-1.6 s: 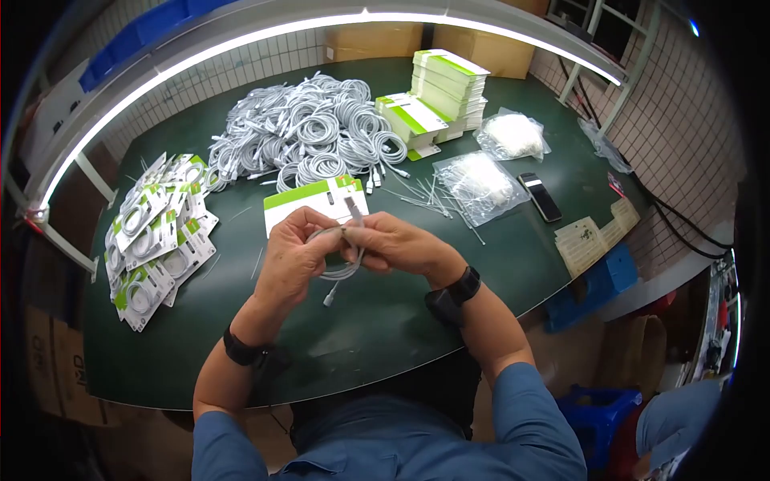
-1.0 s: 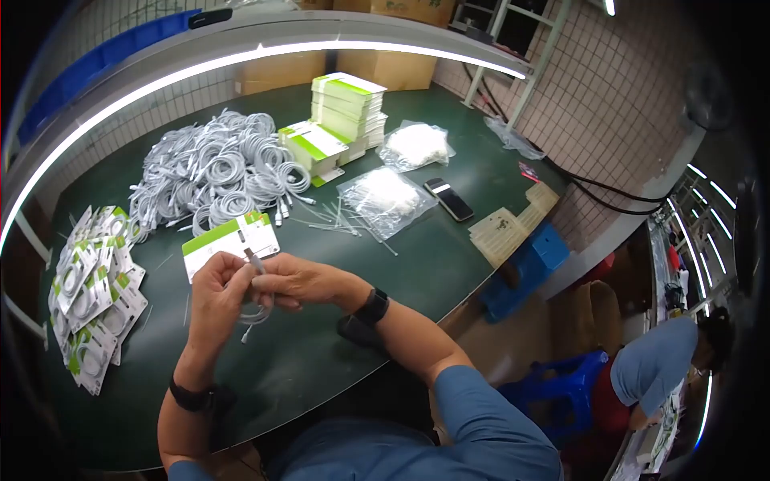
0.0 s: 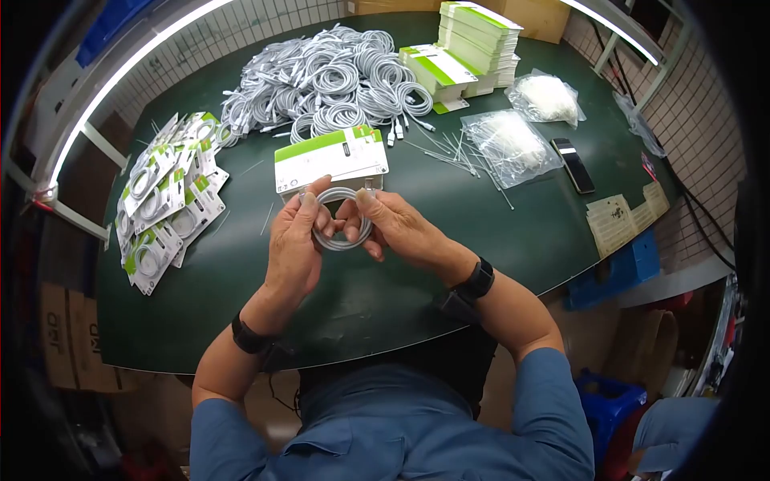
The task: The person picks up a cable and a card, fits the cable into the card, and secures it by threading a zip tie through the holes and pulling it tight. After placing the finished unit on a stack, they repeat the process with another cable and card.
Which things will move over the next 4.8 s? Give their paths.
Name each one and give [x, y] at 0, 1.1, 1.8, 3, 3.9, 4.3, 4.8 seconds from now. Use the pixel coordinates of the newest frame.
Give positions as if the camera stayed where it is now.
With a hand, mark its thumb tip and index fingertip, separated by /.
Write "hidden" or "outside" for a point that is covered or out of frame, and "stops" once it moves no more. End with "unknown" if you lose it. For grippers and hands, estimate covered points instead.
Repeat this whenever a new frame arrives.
coiled white USB cable: [340, 219] [335, 261] [331, 239] [346, 208] [332, 263] [327, 249] [337, 227]
left hand: [304, 196]/[327, 183] [331, 252]/[335, 244] [329, 230]/[314, 190] [364, 250]/[367, 236] [335, 309]/[343, 304] [327, 292]/[335, 289] [326, 273]/[338, 267]
right hand: [361, 190]/[339, 223] [336, 260]/[355, 273] [343, 237]/[356, 248] [369, 221]/[354, 185] [358, 312]/[349, 287] [356, 294]/[349, 274] [362, 268]/[359, 254]

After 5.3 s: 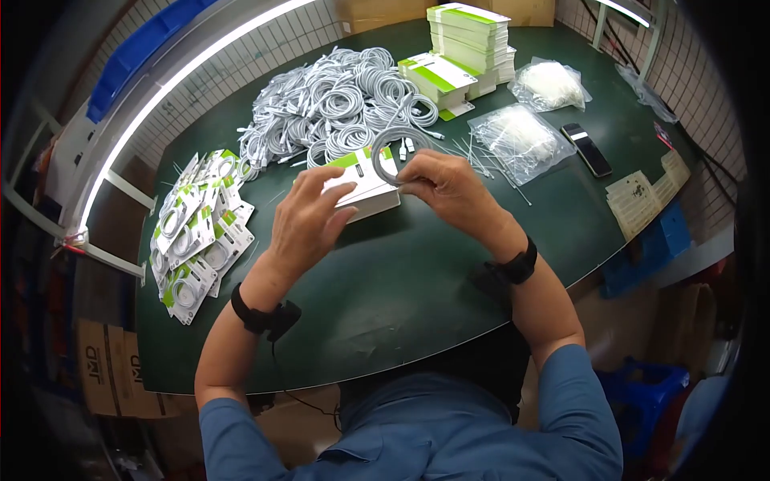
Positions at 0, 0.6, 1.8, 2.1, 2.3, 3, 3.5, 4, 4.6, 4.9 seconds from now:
coiled white USB cable: [402, 155] [409, 147] [396, 156] [361, 207] [364, 204] [342, 254] [348, 240] [347, 238] [345, 245] [347, 247]
green and white packaging card: [359, 177] [357, 176] [370, 240] [367, 255] [365, 252] [347, 273] [353, 254] [346, 256] stops
left hand: [353, 215]/[351, 187] [344, 213]/[339, 163] [341, 252]/[345, 238] [351, 263]/[354, 251] [350, 256]/[350, 240] [339, 286]/[356, 280] [351, 277]/[360, 259] [344, 250]/[354, 245] [339, 254]/[343, 246] [341, 254]/[348, 253]
right hand: [401, 194]/[403, 184] [410, 178]/[412, 166] [394, 199]/[395, 185] [367, 240]/[364, 230] [367, 235]/[366, 226] [363, 281]/[358, 275] [366, 272]/[360, 267] [365, 275]/[352, 270] [365, 277]/[351, 267] [366, 270]/[353, 266]

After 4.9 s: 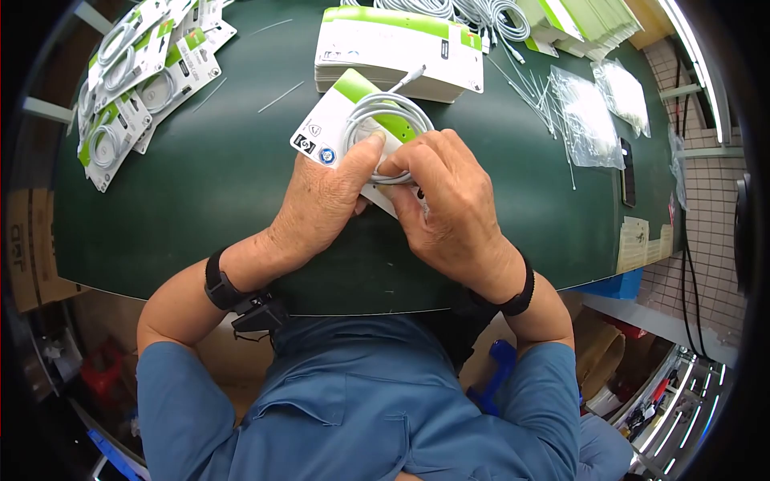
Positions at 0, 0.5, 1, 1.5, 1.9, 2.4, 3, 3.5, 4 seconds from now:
coiled white USB cable: [387, 135] [384, 140] [381, 138] [385, 129] [391, 128] [395, 134] [366, 103] [361, 81] [367, 104]
green and white packaging card: [373, 147] [372, 154] [373, 155] [372, 143] [377, 134] [380, 142] [381, 118] [381, 96] [379, 108]
left hand: [375, 141]/[379, 141] [372, 143]/[374, 137] [371, 144]/[374, 135] [378, 141]/[379, 127] [379, 131]/[376, 115] [383, 138]/[377, 119] [354, 97]/[353, 85] [355, 78]/[341, 61] [353, 110]/[341, 89]
right hand: [402, 180]/[394, 171] [392, 190]/[384, 171] [386, 186]/[380, 170] [392, 182]/[390, 165] [404, 186]/[402, 174] [408, 189]/[403, 180] [529, 114]/[541, 102] [530, 113]/[536, 111] [544, 100]/[547, 100]

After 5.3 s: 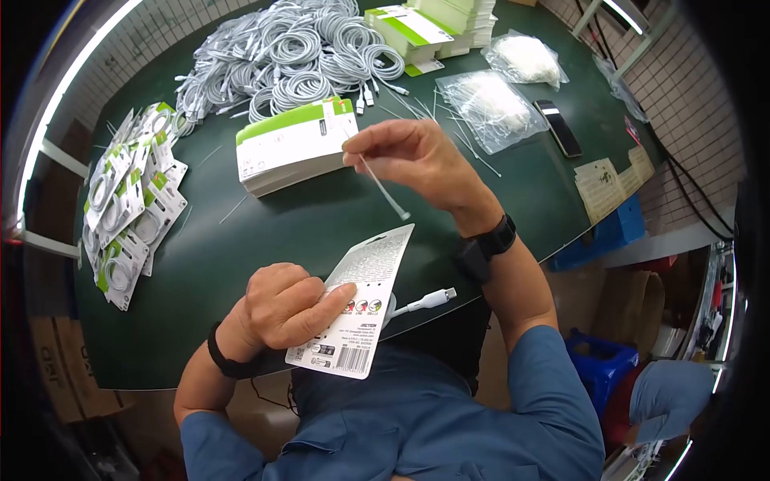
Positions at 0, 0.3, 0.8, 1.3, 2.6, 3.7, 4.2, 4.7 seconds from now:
coiled white USB cable: [403, 308] [409, 318] [417, 330] hidden [422, 318] [266, 156] [290, 144] [292, 147]
green and white packaging card: [357, 301] [351, 310] [356, 323] hidden [353, 327] [280, 156] [294, 141] [288, 143]
white zip tie: [384, 189] [370, 169] [373, 223] [360, 261] [342, 255] hidden hidden hidden
left hand: [336, 306]/[343, 286] [331, 311]/[343, 291] [340, 319]/[354, 304] unknown
right hand: [362, 160]/[349, 153] [355, 197]/[342, 188] [343, 269]/[340, 255] [335, 289]/[338, 273] [337, 290]/[332, 275] [312, 238]/[315, 226] [311, 236]/[303, 234] [328, 185]/[319, 184]

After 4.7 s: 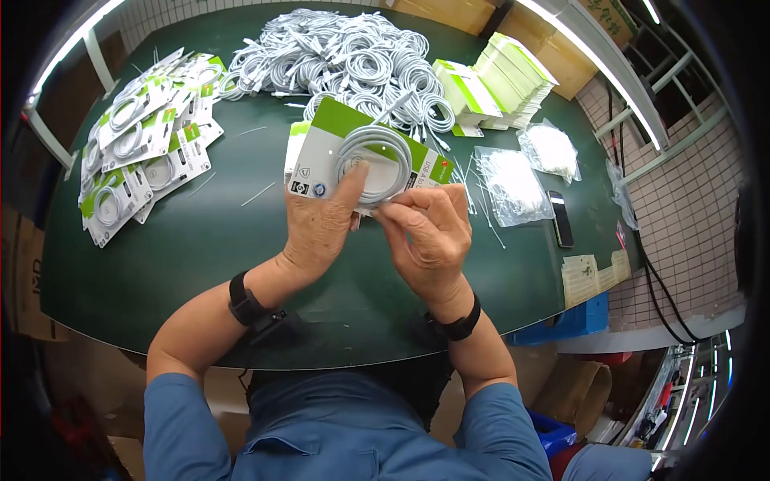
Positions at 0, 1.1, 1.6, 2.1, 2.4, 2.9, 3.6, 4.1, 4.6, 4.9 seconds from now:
coiled white USB cable: [373, 165] [382, 168] [382, 172] [388, 172] [393, 170] [392, 167] [389, 167] [390, 170] [394, 173] [395, 176]
green and white packaging card: [369, 160] [379, 168] [382, 174] [388, 175] [393, 173] [395, 168] [395, 168] [397, 170] stops
white zip tie: hidden [376, 239] [375, 239] [389, 231] [384, 246] [378, 252] [381, 253] [386, 252] stops
left hand: [365, 167]/[360, 163] [370, 179]/[365, 165] [369, 178]/[366, 164] [375, 180]/[375, 167] [380, 180]/[377, 166] [381, 174]/[372, 151] [380, 177]/[375, 153] [380, 177]/[373, 157] [385, 180]/[379, 162] [385, 185]/[380, 170]
right hand: [388, 211]/[389, 208] [374, 219]/[378, 218] [376, 220]/[378, 219] [386, 217]/[391, 214] [388, 226]/[391, 222] [376, 237]/[385, 235] [376, 248]/[386, 250] [380, 239]/[392, 235] [379, 236]/[391, 233] [381, 230]/[400, 229]

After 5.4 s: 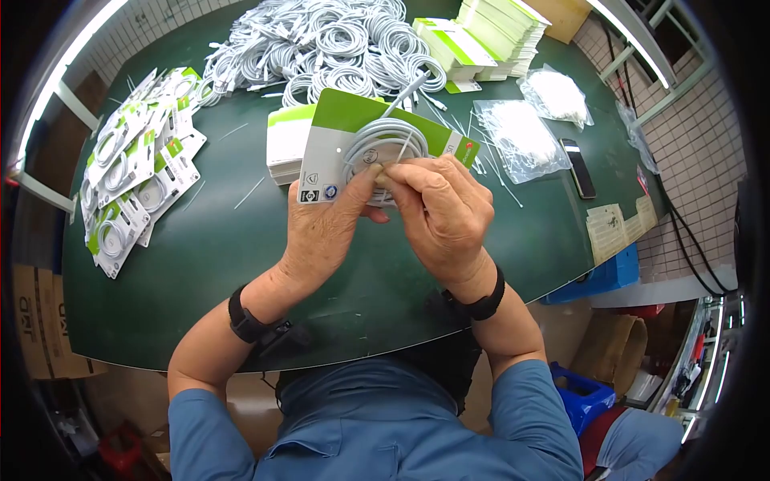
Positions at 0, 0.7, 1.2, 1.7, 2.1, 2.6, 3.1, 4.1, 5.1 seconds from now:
coiled white USB cable: [385, 156] [386, 151] [379, 146] [358, 131] [377, 144] [376, 147] [378, 152] stops
green and white packaging card: [385, 152] [380, 143] [373, 135] [354, 125] [367, 133] [367, 137] [368, 139] stops
white zip tie: [398, 156] [384, 178] [361, 227] [347, 245] [363, 235] [398, 154] [374, 178] [385, 191] [387, 188]
left hand: [375, 170]/[380, 156] [373, 167]/[379, 153] [366, 161]/[371, 143] [346, 150]/[351, 131] [363, 175]/[374, 154] [370, 173]/[379, 152] [367, 168]/[379, 154] [368, 167]/[378, 153] [368, 168]/[378, 148]
right hand: [391, 176]/[400, 169] [396, 196]/[380, 191] [393, 210]/[389, 215] [369, 228]/[351, 231] [369, 208]/[361, 211] [389, 175]/[387, 170] [389, 190]/[368, 186] [391, 193]/[400, 190] [393, 187]/[401, 186]

